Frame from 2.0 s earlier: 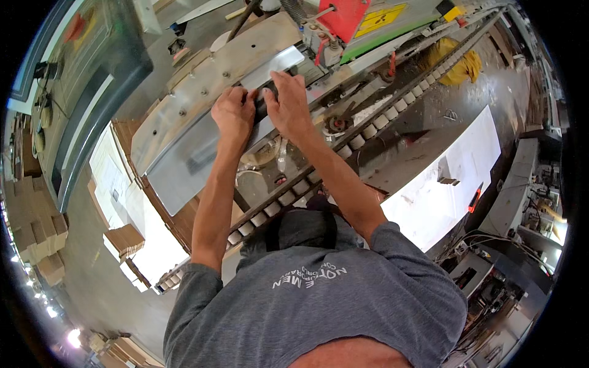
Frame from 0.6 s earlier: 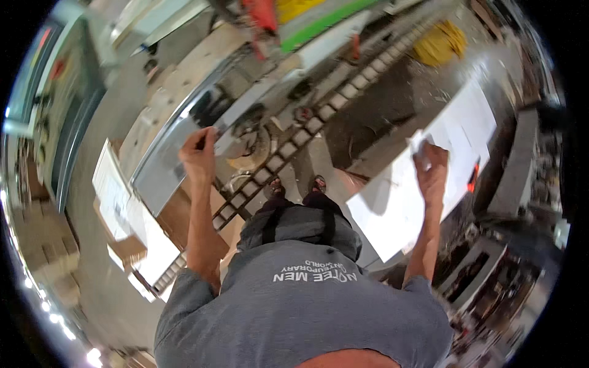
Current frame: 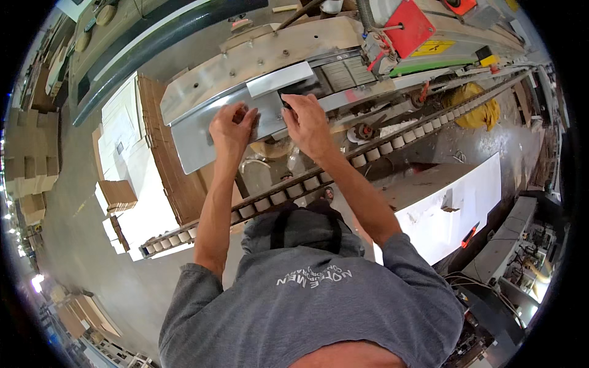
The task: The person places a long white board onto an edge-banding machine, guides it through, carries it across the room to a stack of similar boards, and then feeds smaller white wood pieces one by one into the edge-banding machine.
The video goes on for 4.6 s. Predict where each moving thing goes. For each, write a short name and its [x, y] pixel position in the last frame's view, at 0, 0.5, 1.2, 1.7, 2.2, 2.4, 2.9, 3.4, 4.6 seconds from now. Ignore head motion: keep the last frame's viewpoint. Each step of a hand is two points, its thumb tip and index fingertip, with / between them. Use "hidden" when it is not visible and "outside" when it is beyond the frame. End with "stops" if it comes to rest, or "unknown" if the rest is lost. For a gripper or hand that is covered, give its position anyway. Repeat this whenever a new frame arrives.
small white wood piece: [280, 79] [291, 73] [349, 55] hidden hidden hidden hidden hidden hidden
small white wood piece: hidden hidden hidden [456, 218] [449, 204] [380, 140] [278, 85] [285, 76] hidden
left hand: [253, 110]/[241, 105] [267, 91]/[258, 92] [344, 63]/[330, 62] [288, 83]/[284, 81] [299, 127]/[298, 123] [278, 136]/[276, 133] [244, 114]/[236, 109] [262, 93]/[254, 93] [291, 76]/[288, 72]
right hand: [282, 112]/[284, 94] [285, 98]/[292, 82] [359, 114]/[365, 98] [450, 222]/[464, 217] [441, 213]/[451, 205] [386, 159]/[392, 140] [288, 101]/[291, 86] [285, 97]/[295, 81] [441, 206]/[451, 199]

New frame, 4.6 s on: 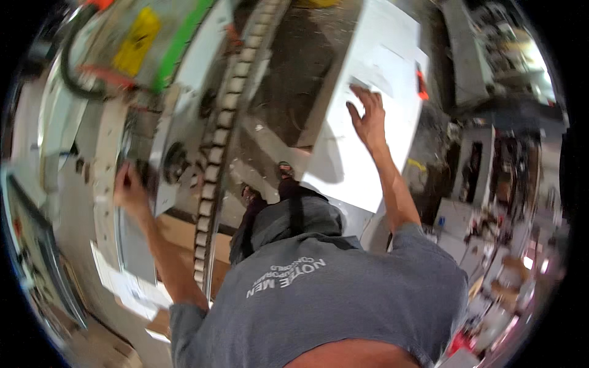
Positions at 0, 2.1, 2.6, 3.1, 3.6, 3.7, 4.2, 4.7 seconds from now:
small white wood piece: [370, 85] [122, 155] [137, 110] hidden hidden hidden hidden hidden
small white wood piece: hidden hidden hidden [383, 99] [379, 96] [375, 92] [142, 184] [128, 181]
left hand: [133, 165]/[130, 163] [133, 173]/[133, 177] [151, 110]/[146, 116] [141, 176]/[138, 175] [156, 187]/[154, 186] [154, 197]/[152, 196] [145, 230]/[142, 228] [133, 207]/[129, 210]
right hand: [350, 106]/[353, 90] [144, 162]/[137, 150] [178, 143]/[165, 122] [384, 106]/[391, 88] [390, 110]/[390, 98] [378, 102]/[378, 89] [152, 180]/[135, 180] [141, 194]/[136, 178]

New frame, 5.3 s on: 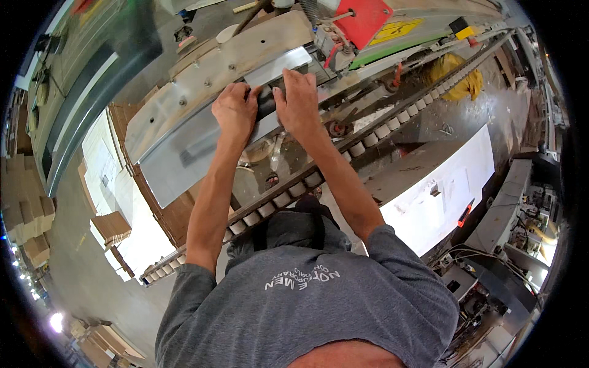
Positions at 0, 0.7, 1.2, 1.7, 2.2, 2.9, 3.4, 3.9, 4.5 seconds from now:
small white wood piece: hidden hidden [435, 200] [389, 148] [228, 104] [253, 82] [292, 58] hidden hidden
left hand: [257, 88]/[248, 89] [304, 60]/[295, 58] [240, 99]/[237, 96] [231, 147]/[228, 143] [203, 142]/[194, 138] [232, 103]/[224, 105] [280, 72]/[270, 75] [285, 65]/[278, 62] [243, 118]/[241, 115]
right hand: [278, 90]/[286, 71] [358, 167]/[369, 150] [430, 212]/[441, 203] [393, 167]/[401, 150] [246, 121]/[243, 104] [254, 105]/[260, 85] [297, 98]/[304, 78] [404, 182]/[414, 170] [427, 195]/[435, 182]

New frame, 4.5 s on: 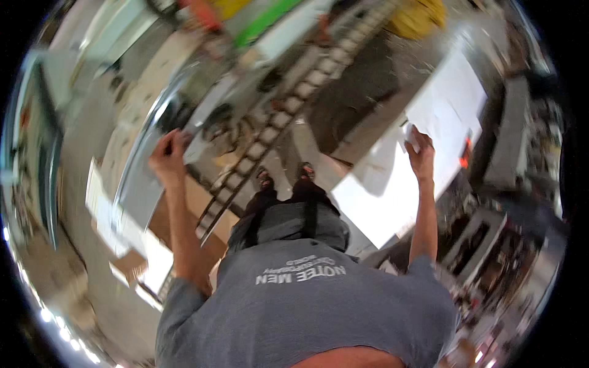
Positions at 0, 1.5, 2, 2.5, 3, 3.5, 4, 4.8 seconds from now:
long white board: [410, 156] [410, 156] [410, 156] [410, 156] [410, 156] [414, 146] [409, 141] [461, 137]
small white wood piece: [411, 135] [175, 90] [209, 49] hidden hidden hidden hidden hidden
left hand: [174, 136]/[173, 133] [168, 117]/[165, 120] [210, 57]/[202, 59] [345, 147]/[352, 124] unknown
right hand: [407, 142]/[411, 124] [178, 110]/[181, 90] [219, 122]/[210, 102] [336, 193]/[337, 179] [364, 247]/[373, 240] [389, 218]/[385, 215] [384, 208]/[374, 207] [400, 238]/[390, 237]

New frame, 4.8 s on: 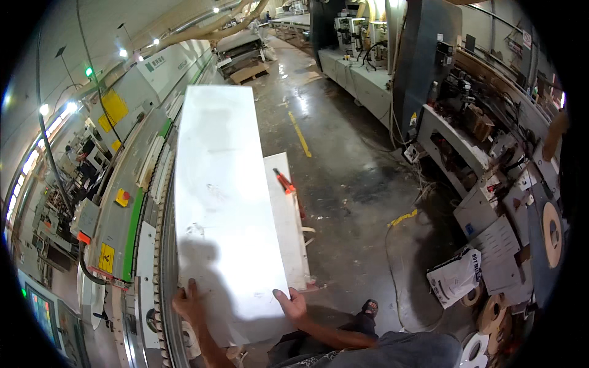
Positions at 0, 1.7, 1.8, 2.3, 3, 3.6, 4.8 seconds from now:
long white board: [225, 204] [328, 89] [323, 78] [306, 63] [290, 47] [279, 43] [259, 42]
left hand: [190, 284]/[191, 299] [317, 70]/[312, 74] [313, 59]/[309, 63] [288, 50]/[285, 53] [277, 40]/[275, 41] [263, 37]/[261, 37] [242, 50]/[243, 52]
right hand: [277, 293]/[277, 299] [344, 100]/[333, 109] [338, 89]/[329, 99] [322, 71]/[316, 79] [301, 54]/[295, 61] [290, 49]/[287, 52] [268, 41]/[268, 44]

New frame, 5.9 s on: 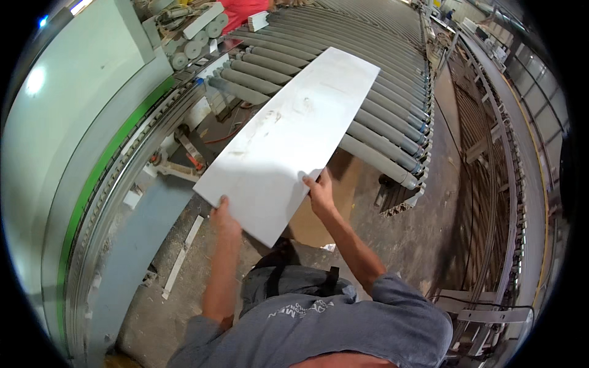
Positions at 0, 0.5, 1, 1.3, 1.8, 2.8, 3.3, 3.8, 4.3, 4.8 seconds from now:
long white board: [290, 138] [309, 85] [310, 75] [302, 71] [302, 71] hidden hidden hidden hidden hidden
left hand: [226, 197]/[223, 196] [264, 123]/[259, 132] [266, 106]/[262, 113] [263, 115]/[261, 119] [270, 322]/[273, 322] unknown
right hand: [305, 177]/[313, 163] [305, 144]/[321, 135] [308, 120]/[323, 118] [309, 132]/[313, 127] [309, 286]/[301, 281] [250, 359]/[256, 355] outside outside outside unknown

